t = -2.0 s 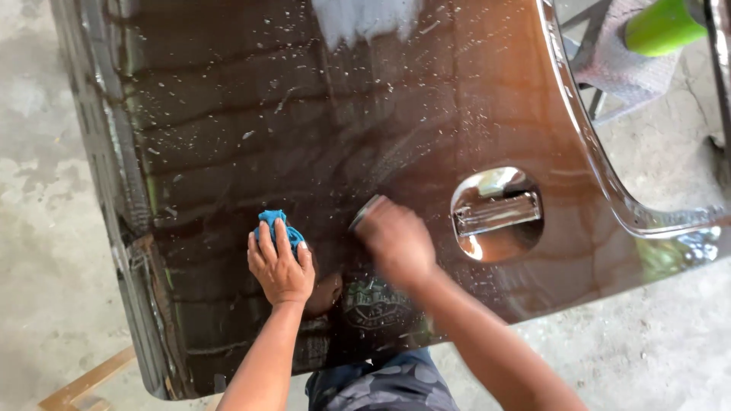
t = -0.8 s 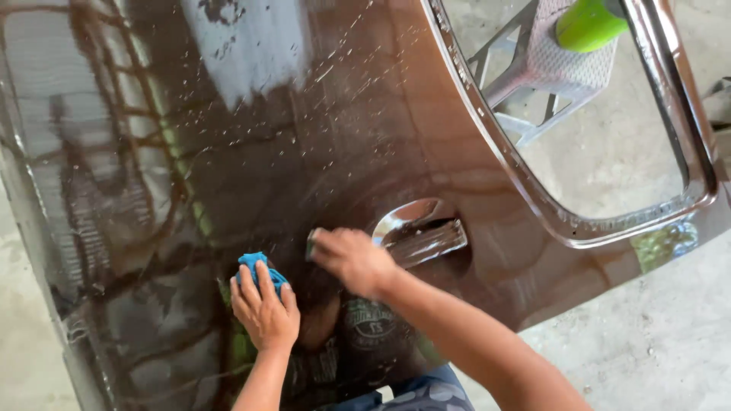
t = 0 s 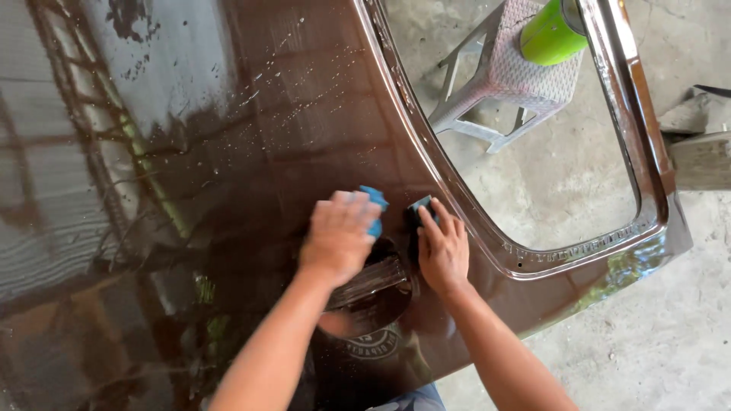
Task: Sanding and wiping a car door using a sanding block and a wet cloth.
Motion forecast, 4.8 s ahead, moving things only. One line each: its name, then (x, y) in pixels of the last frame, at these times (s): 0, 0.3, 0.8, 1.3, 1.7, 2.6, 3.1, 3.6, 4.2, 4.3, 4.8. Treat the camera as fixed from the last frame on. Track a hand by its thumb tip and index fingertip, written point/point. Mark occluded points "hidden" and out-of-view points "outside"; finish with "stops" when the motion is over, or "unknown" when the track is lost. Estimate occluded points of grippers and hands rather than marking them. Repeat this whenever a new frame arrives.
blue cloth: (370, 209) (316, 155) (294, 133) (237, 198) (215, 326) (203, 323) (200, 326) (196, 325) (197, 332) stops
dark sanding block: (421, 212) (425, 226) (436, 240) (439, 215) (297, 215) (287, 205) (267, 231) (225, 291) (232, 339) (287, 270) (348, 289)
left hand: (362, 231)/(366, 199) (332, 175)/(315, 144) (322, 158)/(305, 126) (257, 217)/(239, 189) (232, 338)/(210, 313) (222, 337)/(204, 310) (218, 341)/(201, 313) (216, 339)/(197, 313) (215, 349)/(198, 322) (216, 350)/(200, 323) (223, 340)/(198, 319)
right hand: (423, 231)/(421, 208) (423, 246)/(423, 222) (432, 260)/(434, 237) (435, 232)/(436, 211) (308, 243)/(289, 224) (286, 234)/(272, 212) (271, 265)/(259, 243) (249, 315)/(224, 304) (258, 346)/(232, 333) (295, 304)/(277, 284) (345, 323)/(330, 303)

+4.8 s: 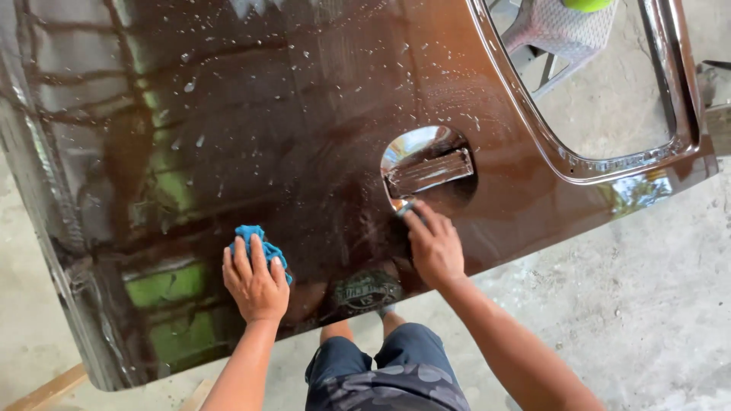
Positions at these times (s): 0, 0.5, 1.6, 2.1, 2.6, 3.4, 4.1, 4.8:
blue cloth: (259, 249) (294, 244) (271, 274) (231, 295) (247, 266) (240, 250) (226, 224) (194, 200)
dark sanding block: (407, 211) (472, 196) (437, 200) (367, 235) (315, 233) (275, 257) (302, 145) (235, 179)
left hand: (279, 258)/(258, 234) (318, 252)/(296, 229) (287, 286)/(267, 263) (249, 308)/(232, 280) (268, 284)/(247, 255) (260, 266)/(238, 235) (250, 241)/(225, 210) (216, 218)/(194, 189)
right hand: (401, 244)/(390, 223) (464, 219)/(461, 198) (422, 233)/(410, 216) (379, 257)/(365, 240) (331, 252)/(316, 236) (297, 266)/(276, 250) (303, 172)/(291, 150) (264, 183)/(245, 168)

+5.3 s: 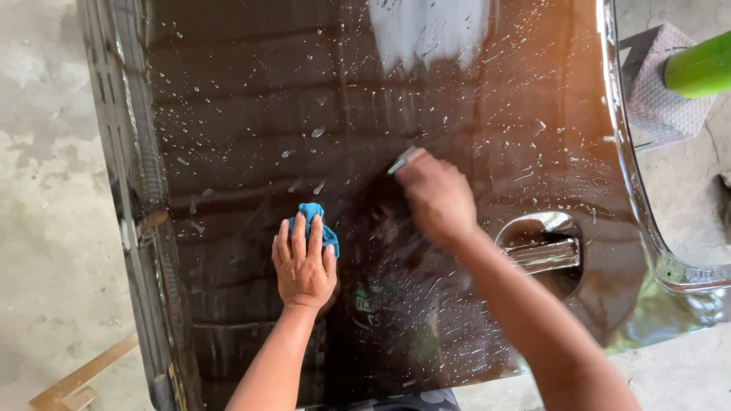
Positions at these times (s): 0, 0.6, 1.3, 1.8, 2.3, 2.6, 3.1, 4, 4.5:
blue cloth: (313, 227) (316, 229) (467, 230) (392, 105) (290, 246) (237, 253) (243, 283) (251, 345) (342, 314)
dark sanding block: (404, 163) (468, 123) (513, 191) (460, 208) (477, 153) (311, 285) (256, 270) (370, 204) (373, 237)
left hand: (331, 246)/(318, 216) (334, 250)/(320, 221) (457, 263)/(469, 228) (405, 142)/(401, 103) (307, 269)/(297, 245) (259, 268)/(233, 246) (256, 308)/(242, 277) (255, 366)/(258, 336) (350, 341)/(342, 308)
right hand: (418, 183)/(406, 165) (452, 151)/(448, 131) (504, 207)/(516, 184) (462, 227)/(468, 202) (465, 178)/(468, 152) (346, 294)/(318, 280) (292, 272)/(268, 255) (367, 232)/(357, 210) (375, 265)/(367, 243)

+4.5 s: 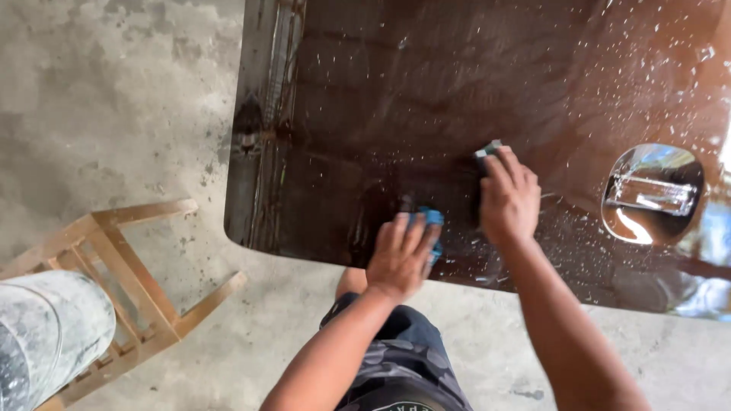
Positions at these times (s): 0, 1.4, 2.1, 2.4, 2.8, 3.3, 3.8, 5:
blue cloth: (426, 231) (252, 178) (262, 159) (251, 138) (251, 127) (250, 129) (252, 124) (254, 120)
dark sanding block: (489, 156) (298, 178) (341, 139) (345, 113) (305, 122) (348, 71) (377, 21) (285, 102)
left hand: (428, 259)/(429, 225) (266, 197)/(255, 166) (277, 177)/(264, 146) (271, 156)/(254, 126) (268, 146)/(251, 115) (265, 145)/(250, 114) (266, 142)/(249, 110) (269, 137)/(252, 106)
right hand: (481, 186)/(482, 161) (315, 197)/(307, 175) (330, 178)/(331, 152) (350, 144)/(344, 119) (329, 145)/(315, 118) (350, 101)/(346, 77) (359, 58)/(355, 31) (314, 126)/(300, 101)

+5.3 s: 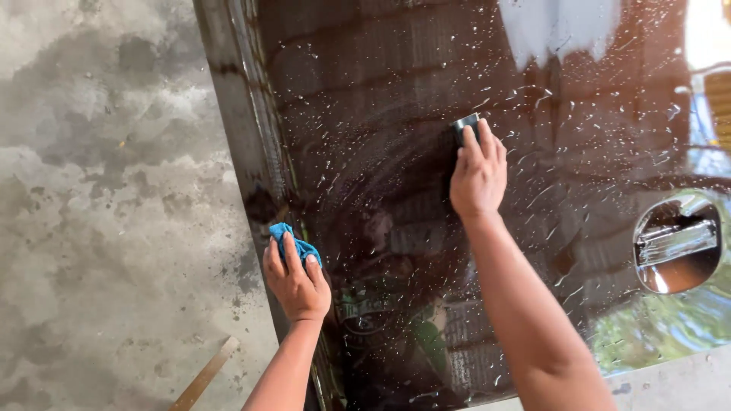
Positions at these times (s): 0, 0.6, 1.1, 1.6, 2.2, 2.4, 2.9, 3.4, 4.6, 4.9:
blue cloth: (292, 244) (292, 242) (290, 239) (292, 238) (302, 241) (303, 237) (317, 236) (441, 262) (470, 277) (329, 182)
dark sanding block: (467, 129) (456, 122) (453, 124) (493, 137) (506, 171) (413, 284) (425, 306) (468, 293) (558, 201) (495, 240)
left hand: (312, 256)/(288, 234) (309, 252)/(286, 230) (310, 252)/(285, 230) (311, 251)/(288, 228) (322, 251)/(297, 227) (320, 247)/(297, 224) (338, 248)/(313, 223) (441, 290)/(444, 259) (469, 296)/(464, 263) (362, 190)/(336, 168)
right hand: (450, 158)/(445, 132) (443, 151)/(440, 129) (446, 155)/(441, 127) (478, 167)/(477, 142) (493, 205)/(489, 183) (447, 284)/(430, 264) (454, 303)/(440, 281) (494, 318)/(482, 295) (551, 236)/(547, 212) (522, 262)/(507, 238)

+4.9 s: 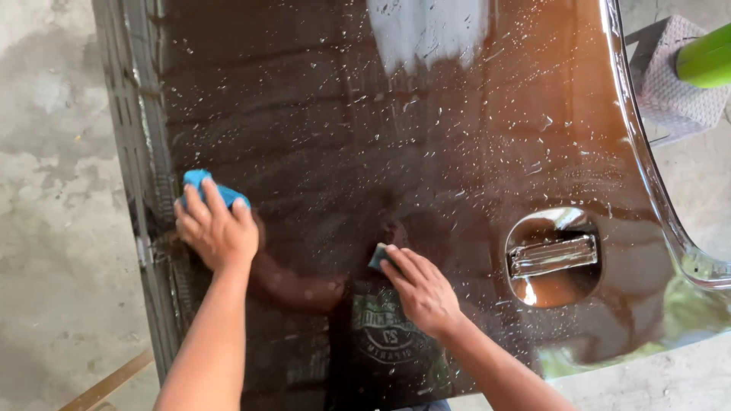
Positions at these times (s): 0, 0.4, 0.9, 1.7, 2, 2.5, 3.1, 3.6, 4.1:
blue cloth: (212, 193) (387, 280) (382, 102) (173, 334) (160, 354) (239, 336) outside outside hidden
dark sanding block: (380, 258) (452, 219) (453, 216) (428, 218) (332, 243) (278, 290) (203, 383) outside outside
left hand: (250, 202)/(221, 179) (376, 297)/(383, 275) (385, 134)/(385, 110) (185, 347)/(171, 328) (171, 367)/(157, 351) (243, 360)/(244, 334) outside outside outside
right hand: (406, 281)/(390, 256) (453, 243)/(452, 218) (456, 243)/(456, 219) (426, 239)/(428, 217) (336, 267)/(331, 243) (284, 314)/(273, 291) (211, 402)/(197, 377) outside outside

